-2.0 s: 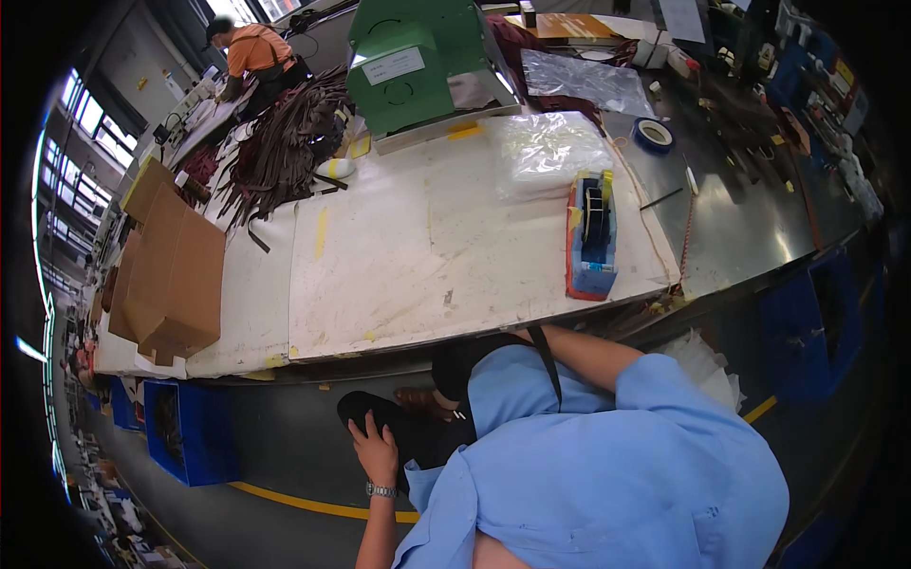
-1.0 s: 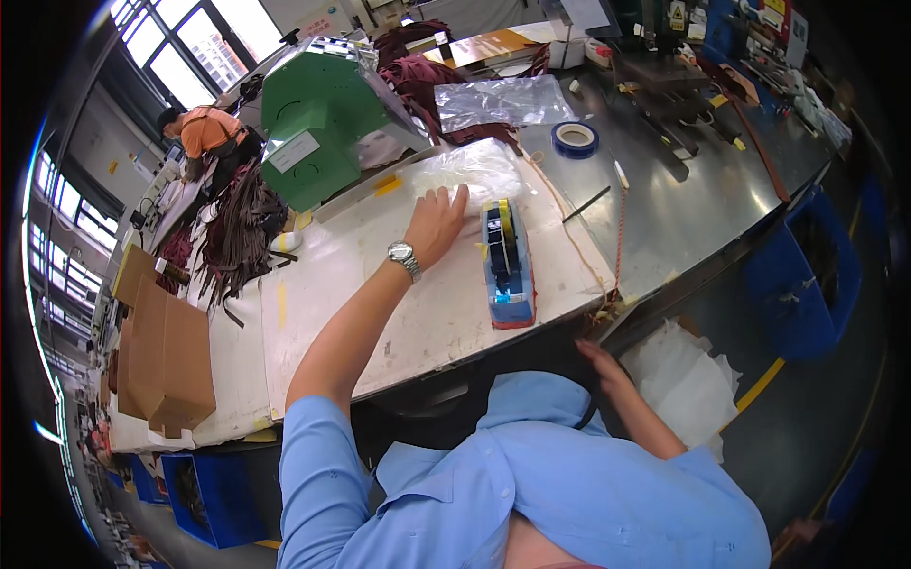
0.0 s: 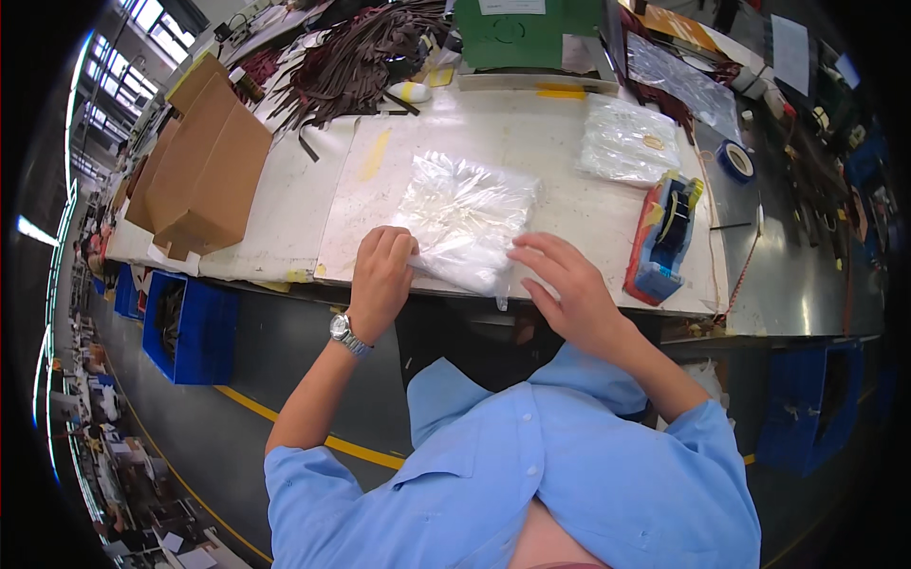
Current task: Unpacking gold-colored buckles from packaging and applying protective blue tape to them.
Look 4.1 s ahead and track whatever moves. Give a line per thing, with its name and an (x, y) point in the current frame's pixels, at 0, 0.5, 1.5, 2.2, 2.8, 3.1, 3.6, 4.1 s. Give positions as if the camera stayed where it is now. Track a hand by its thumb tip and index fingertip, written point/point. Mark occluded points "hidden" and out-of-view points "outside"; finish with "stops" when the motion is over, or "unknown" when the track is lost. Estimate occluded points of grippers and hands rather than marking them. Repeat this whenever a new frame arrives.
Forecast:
clear plastic bag: (464, 220) (466, 227) (477, 232) (478, 227) (473, 229) (488, 224) (479, 217) (458, 226)
left hand: (405, 263)/(412, 252) (419, 240)/(414, 229) (429, 254)/(421, 243) (440, 261)/(440, 250) (429, 223)/(418, 224) (457, 222)/(456, 214) (399, 168)/(398, 181) (360, 279)/(371, 271)
right hand: (534, 283)/(519, 252) (469, 255)/(475, 206) (457, 270)/(453, 208) (452, 262)/(458, 201) (464, 260)/(475, 189) (472, 272)/(469, 242) (485, 256)/(475, 238) (475, 262)/(473, 233)

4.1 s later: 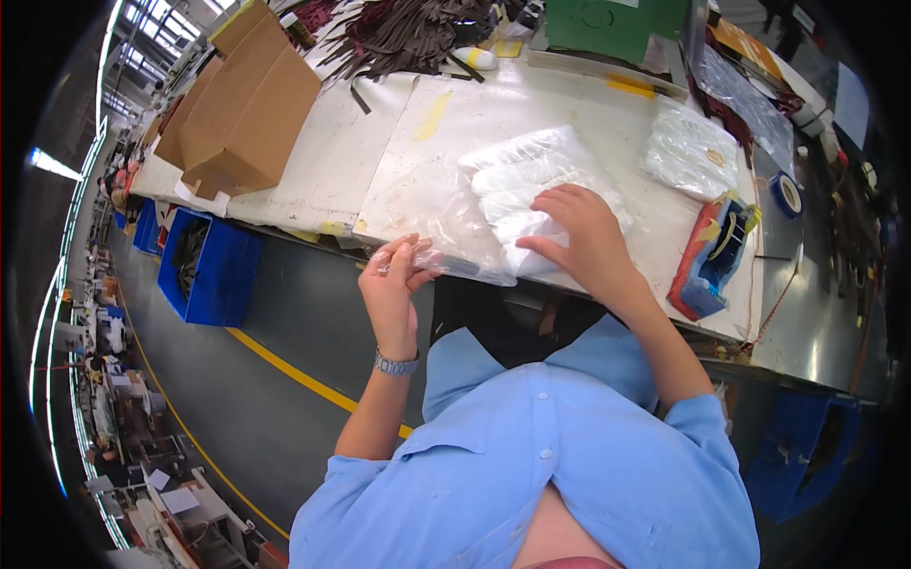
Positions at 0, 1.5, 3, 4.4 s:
strip of clear tape: hidden (577, 315) (734, 414) hidden
left hand: (405, 241)/(417, 234) (545, 302)/(554, 312) (687, 392)/(679, 387) (405, 236)/(389, 201)
right hand: (530, 243)/(533, 212) (613, 341)/(613, 273) (736, 434)/(735, 431) (525, 302)/(516, 248)

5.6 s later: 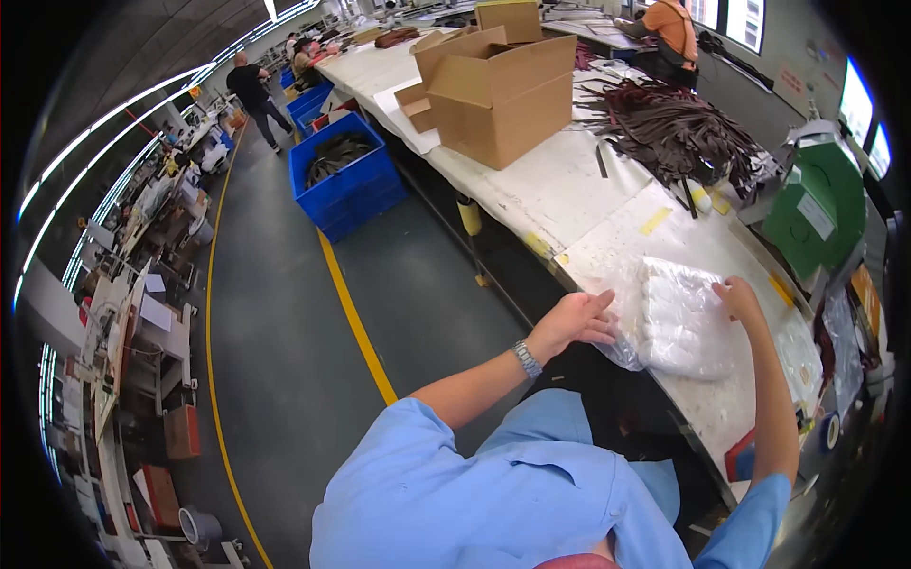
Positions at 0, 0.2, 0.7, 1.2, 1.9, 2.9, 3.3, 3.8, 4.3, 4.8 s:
clear plastic bag: (675, 319) (669, 312) (664, 309) (680, 311) (701, 295) (695, 306) (690, 302) (696, 312) (700, 314) (689, 321)
left hand: (606, 285)/(612, 308) (635, 293)/(634, 312) (604, 269)/(636, 287) (649, 318)/(643, 321) (670, 256)/(661, 252) (681, 265)/(666, 258) (679, 259)/(665, 262) (686, 309)/(679, 297) (680, 304)/(679, 297) (680, 325)/(668, 306)
right hand: (714, 286)/(725, 285) (715, 279)/(723, 287) (719, 278)/(725, 285) (734, 268)/(726, 273) (753, 254)/(747, 255) (739, 272)/(735, 280) (736, 263)/(732, 267) (745, 272)/(739, 274) (753, 271)/(744, 272) (737, 272)/(732, 275)

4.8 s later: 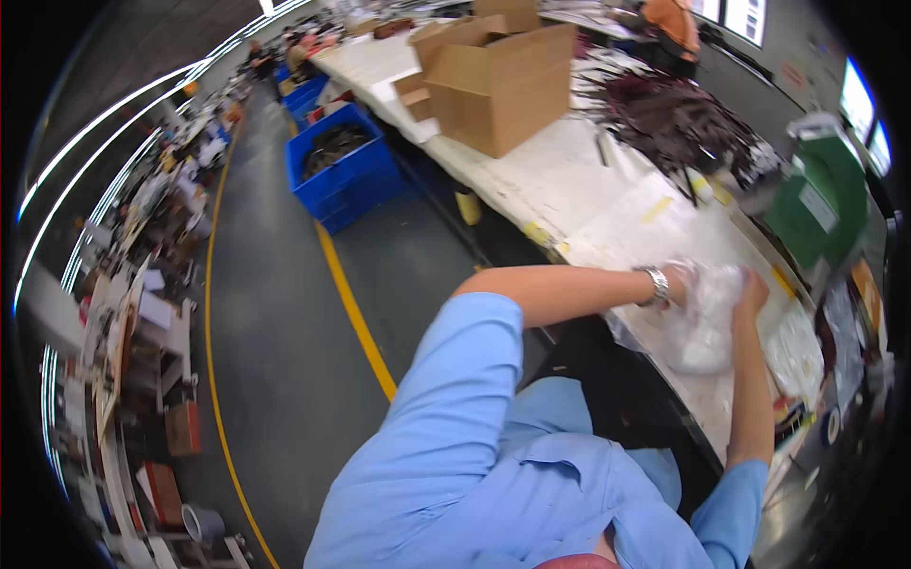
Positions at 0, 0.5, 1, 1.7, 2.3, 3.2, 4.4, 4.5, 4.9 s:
clear plastic bag: (697, 316) (682, 298) (680, 306) (676, 294) (651, 304) (655, 296) (665, 310) (665, 309) (666, 291)
bunch of white tissue-wrapped rolls: hidden (709, 288) (697, 292) (619, 149) (803, 291) (808, 354) stops
white tissue-wrapped bundle: hidden (718, 350) (718, 350) (718, 350) (718, 350) (718, 350) (715, 326) (714, 325) (673, 307)
left hand: (689, 319)/(677, 299) (683, 284)/(684, 290) (681, 312)/(677, 299) (591, 130)/(584, 133) (785, 250)/(783, 260) (650, 241)/(651, 251) (699, 330)/(706, 325) (696, 324)/(702, 320) (640, 307)/(655, 301)
right hand: (746, 268)/(741, 271) (749, 262)/(740, 265) (747, 261)/(742, 265) (761, 272)/(758, 276) (734, 255)/(736, 250) (742, 265)/(737, 266) (745, 313)/(741, 332) (745, 313)/(739, 333) (755, 287)/(750, 305)

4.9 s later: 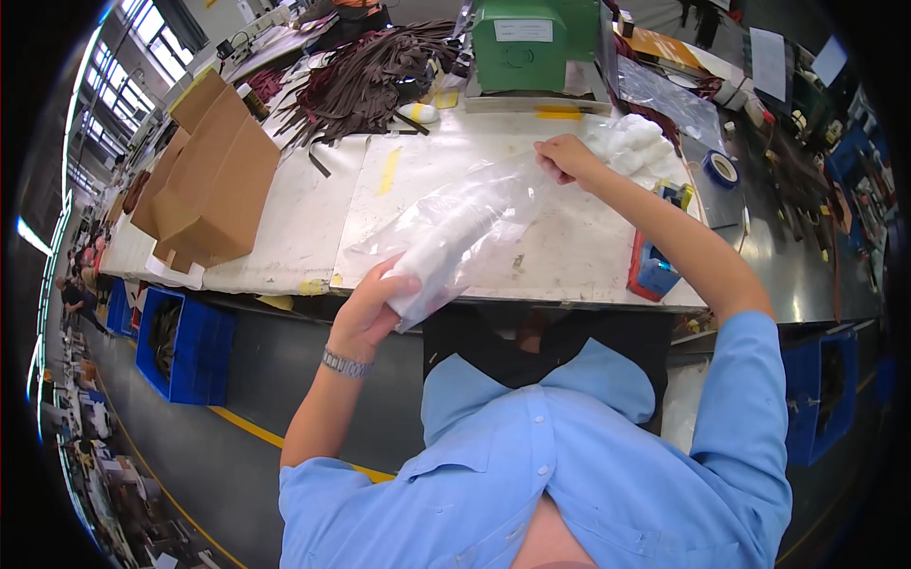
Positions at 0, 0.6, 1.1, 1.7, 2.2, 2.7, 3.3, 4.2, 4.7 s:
clear plastic bag: (453, 228) (322, 132) (318, 169) stops
white tissue-wrapped bundle: (441, 253) (276, 381) (359, 283) (641, 124) (630, 128) (609, 161) (650, 179) stops
white tissue roll of gold buckles: hidden hidden hidden hidden hidden (559, 176) (492, 237) (503, 245) (506, 254)
left hand: (413, 282)/(433, 257) (274, 444)/(278, 390) (330, 349)/(356, 291) (614, 155)/(615, 114) (622, 139)/(613, 118) (525, 178)/(526, 156) (458, 238)/(458, 216) (486, 245)/(481, 235) (492, 249)/(475, 254)
right hand: (528, 148)/(537, 166) (371, 45)/(368, 58) (405, 143)/(408, 180) (651, 112)/(645, 111) (643, 143)/(656, 122) (639, 143)/(646, 141) (534, 247)/(534, 210) (530, 254)/(532, 247) (526, 269)/(527, 263)

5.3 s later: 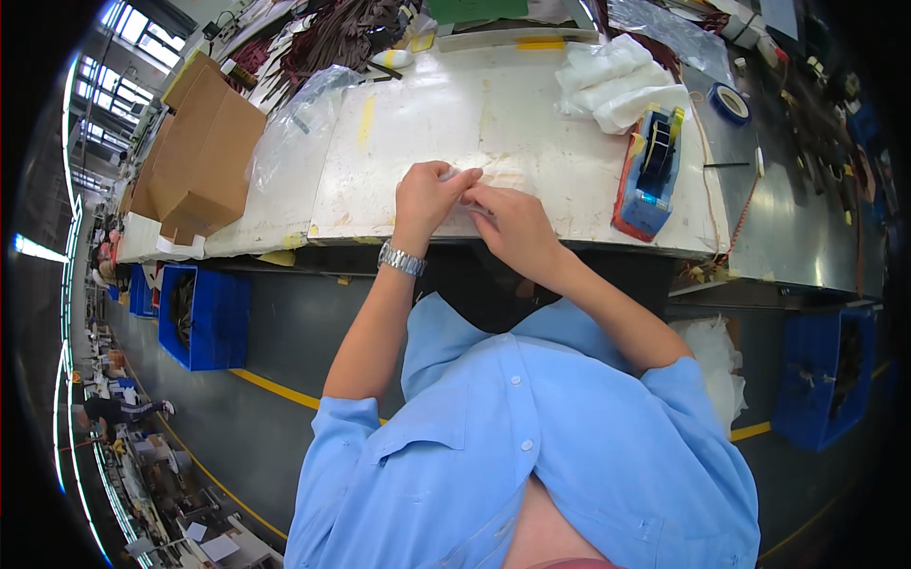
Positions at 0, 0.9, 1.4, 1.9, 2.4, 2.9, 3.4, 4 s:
white tissue roll of gold buckles: (467, 196) (467, 185) (458, 190) (473, 178) (491, 174) (468, 188) stops
left hand: (474, 174)/(450, 194) (457, 182)/(453, 185) (462, 226)/(455, 219) (451, 250)/(447, 244) (447, 166)/(446, 147) (408, 149)/(410, 135) (369, 199)/(377, 192) (397, 216)/(417, 199)
right hand: (475, 212)/(471, 203) (465, 176)/(462, 165) (492, 188)/(487, 167) (511, 153)/(519, 151) (522, 161)/(534, 150) (505, 149)/(510, 130) (556, 168)/(545, 157) (549, 228)/(535, 216)

